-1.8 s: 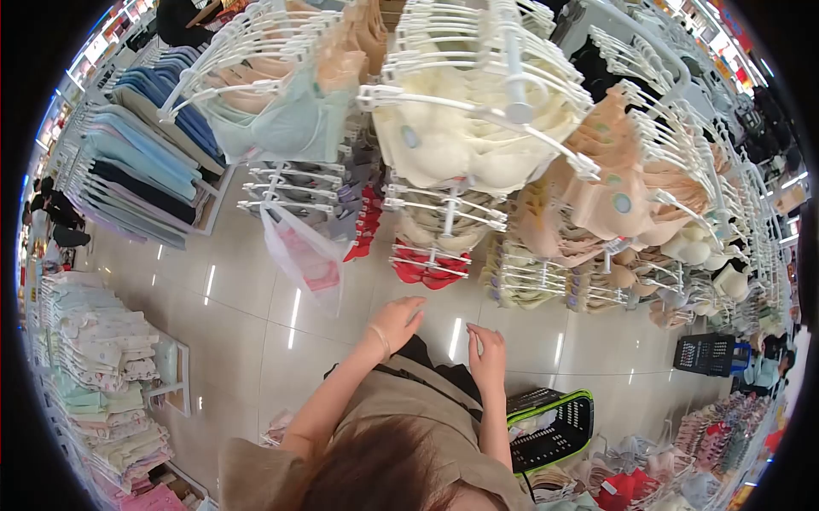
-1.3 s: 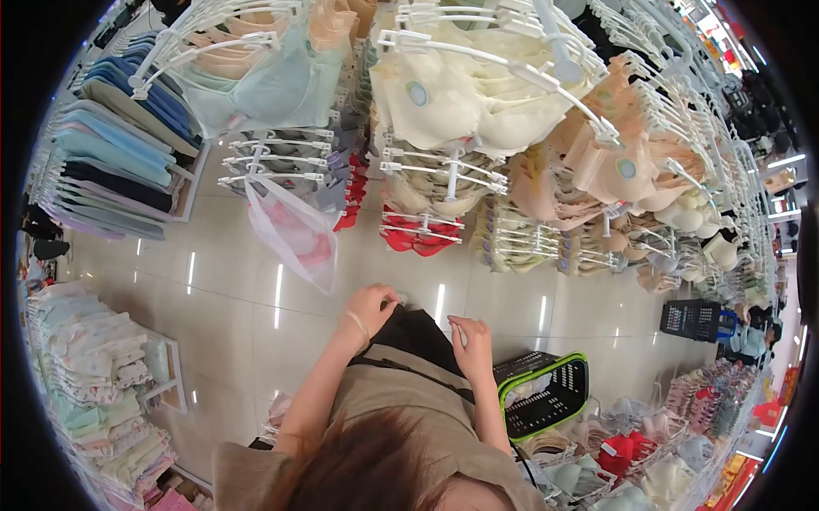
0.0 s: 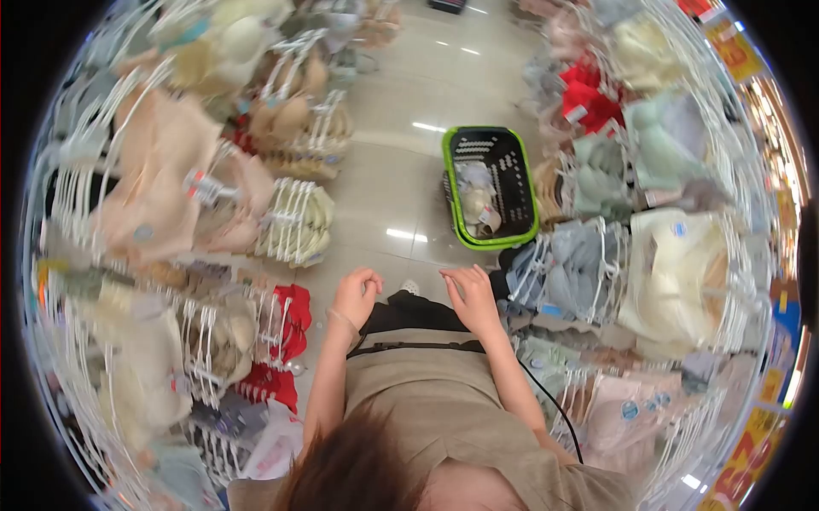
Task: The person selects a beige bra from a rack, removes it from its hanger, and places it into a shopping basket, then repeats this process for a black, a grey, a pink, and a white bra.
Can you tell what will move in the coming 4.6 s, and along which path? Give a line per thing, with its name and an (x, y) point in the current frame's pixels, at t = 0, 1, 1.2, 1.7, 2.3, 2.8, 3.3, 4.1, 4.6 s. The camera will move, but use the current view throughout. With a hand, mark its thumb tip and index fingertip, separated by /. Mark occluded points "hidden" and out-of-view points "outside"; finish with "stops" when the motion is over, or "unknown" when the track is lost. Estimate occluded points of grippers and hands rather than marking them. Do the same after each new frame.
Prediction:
black bra with beige band: hidden (498, 477) (498, 477) (498, 477) (498, 477) (498, 477) (492, 477) (461, 487) (432, 509)
white plastic clip hanger: hidden (511, 488) (511, 488) (511, 488) (511, 488) (511, 488) (502, 484) (482, 494) outside
left hand: (369, 284)/(375, 288) (512, 294)/(509, 304) (498, 315)/(496, 322) (488, 400)/(488, 404) (474, 473)/(473, 475) (525, 495)/(538, 500) (514, 490)/(524, 490) (488, 501)/(492, 498) outside
right hand: (451, 280)/(446, 275) (501, 385)/(505, 380) (485, 402)/(488, 397) (462, 481)/(467, 477) outside outside outside outside outside

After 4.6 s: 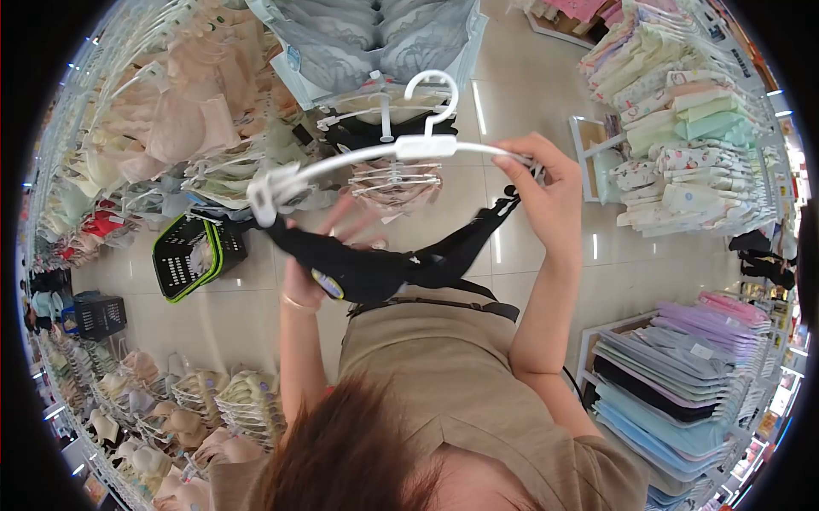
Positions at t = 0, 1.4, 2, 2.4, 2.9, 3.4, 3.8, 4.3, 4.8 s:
black bra with beige band: (397, 268) (412, 241) (400, 235) (389, 254) (385, 266) (395, 270) (384, 250) (379, 254) (390, 274)
white plastic clip hanger: (422, 147) (433, 108) (416, 114) (414, 103) (392, 111) (390, 117) (404, 139) (398, 198) (387, 223)
left hand: (296, 220)/(354, 204) (369, 291)/(378, 260) (354, 258)/(347, 224) (307, 239)/(340, 220) (398, 254)/(415, 240) (341, 242)/(386, 216) (237, 245)/(311, 186) (311, 240)/(330, 234) (362, 244)/(369, 235)
right hand: (498, 161)/(495, 151) (500, 125)/(501, 119) (482, 127)/(486, 121) (484, 125)/(486, 118) (464, 126)/(468, 119) (460, 126)/(462, 119) (483, 144)/(483, 135) (463, 162)/(472, 118) (383, 232)/(378, 219)

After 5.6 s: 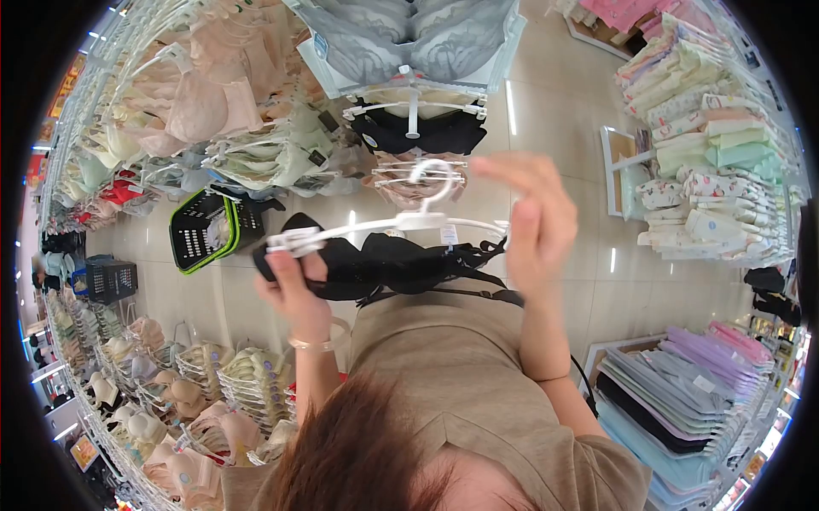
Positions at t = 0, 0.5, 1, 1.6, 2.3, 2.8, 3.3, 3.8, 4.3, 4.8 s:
black bra with beige band: (388, 266) (380, 278) (387, 277) (413, 259) (363, 236) (387, 233) (412, 261) (474, 245) (475, 256) (479, 247)
white plastic clip hanger: (417, 221) (384, 238) (345, 195) (371, 142) (420, 150) (413, 111) stops
left hand: (269, 250)/(297, 239) (224, 255)/(271, 247) (328, 238)/(331, 206) (398, 240)/(400, 233) (333, 201)/(340, 189) (374, 192)/(393, 186) (363, 183)/(383, 175) (361, 212)/(413, 198) (366, 253)/(377, 223) (373, 244)/(396, 231)
right hand: (509, 203)/(484, 159) (473, 222)/(449, 223) (480, 225)/(454, 220) (494, 183)/(471, 180) (480, 150)/(479, 155) (479, 146)/(504, 130) (461, 291)/(457, 252) (575, 237)/(550, 210) (578, 241)/(567, 223) (507, 295)/(508, 243)

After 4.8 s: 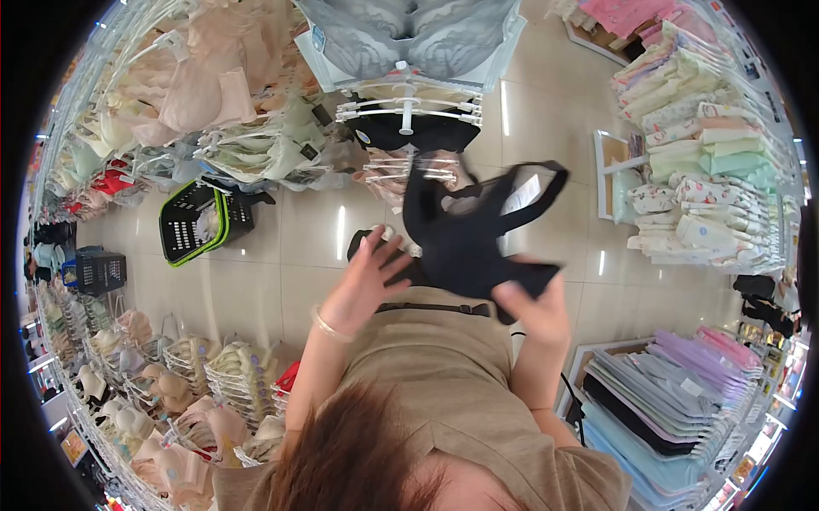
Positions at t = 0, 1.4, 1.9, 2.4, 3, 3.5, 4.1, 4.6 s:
black bra with beige band: (471, 245) (184, 288) (147, 299) (150, 251) (195, 216) (198, 223) (215, 229) (207, 229)
left hand: (363, 239)/(387, 227) (177, 335)/(181, 291) (142, 311)/(146, 303) (148, 263)/(142, 268) (191, 228)/(180, 222) (206, 233)/(205, 223) (217, 236)/(219, 230) (205, 237)/(203, 231)
right hand: (497, 294)/(499, 242) (187, 281)/(187, 257) (147, 299)/(151, 283) (158, 246)/(160, 239) (207, 220)/(211, 216) (199, 225)/(197, 221) (220, 230)/(221, 227) (203, 231)/(198, 228)

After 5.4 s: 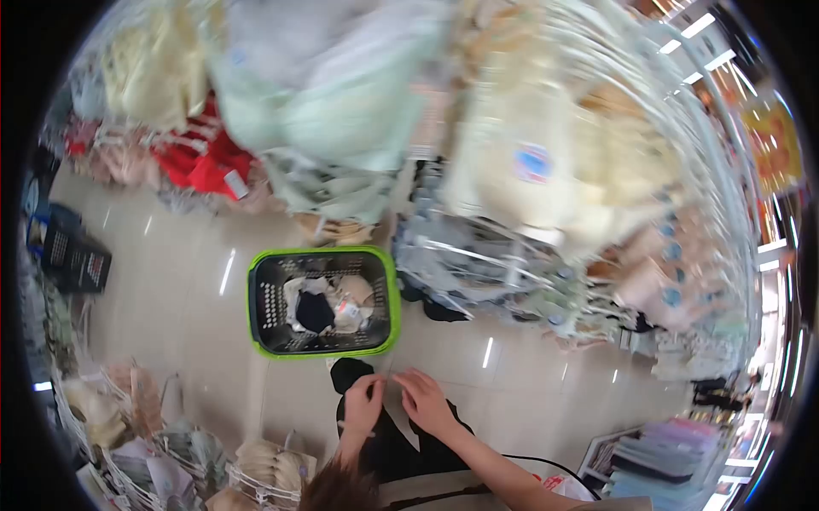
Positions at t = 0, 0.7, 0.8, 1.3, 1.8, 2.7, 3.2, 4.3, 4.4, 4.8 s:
grey lace bra: (705, 315) (705, 315) (705, 315) (705, 315) (705, 315) (713, 338) stops
left hand: (379, 383)/(381, 379) (590, 421)/(585, 424) (604, 418)/(600, 420) (667, 366)/(664, 368) (684, 328)/(675, 306) (698, 354)/(690, 337) (697, 361)/(693, 357) stops
right hand: (406, 393)/(400, 376) (614, 435)/(619, 426) (627, 429)/(632, 421) (673, 390)/(677, 383) (691, 355)/(699, 348) (703, 348)/(699, 344) (704, 356)/(702, 354) (718, 356)/(725, 349) (718, 358)/(731, 346) (716, 356)/(722, 343)

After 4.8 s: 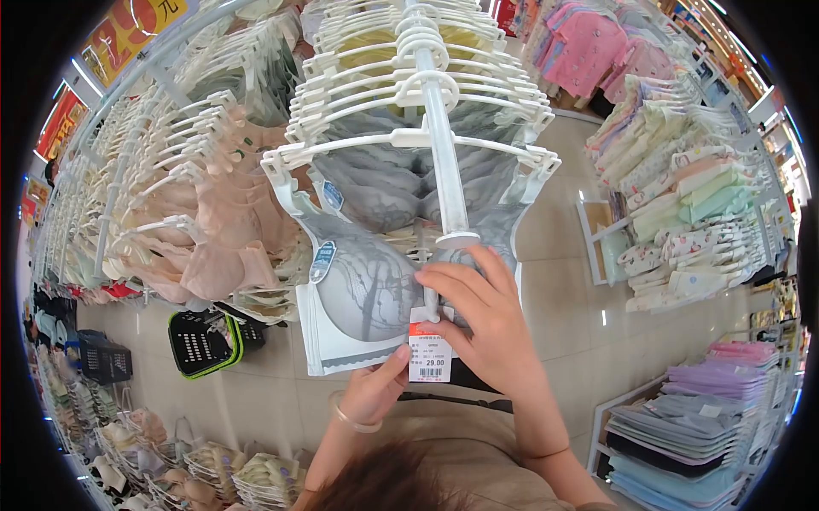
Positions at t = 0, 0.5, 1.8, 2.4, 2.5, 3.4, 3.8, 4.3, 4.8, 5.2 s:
grey lace bra: (407, 289) (405, 283) (406, 268) (416, 274) (417, 277) (442, 290) (441, 294) (415, 290) (367, 312) (354, 356)
white plastic clip hanger: (415, 138) (411, 136) (412, 130) (414, 135) (414, 136) (423, 140) (419, 142) (413, 142) (402, 152) (427, 176)
left hand: (402, 352)/(411, 323) (395, 345)/(405, 321) (394, 333)/(406, 311) (399, 341)/(407, 316) unknown
right hand: (434, 325)/(424, 281) (437, 319)/(463, 255) (451, 368)/(467, 354) (507, 317)/(494, 316) (509, 318)/(497, 316) (528, 321)/(514, 317) (528, 317)/(513, 318) (514, 320)/(498, 325) (528, 280)/(542, 264) (467, 196)/(464, 170)

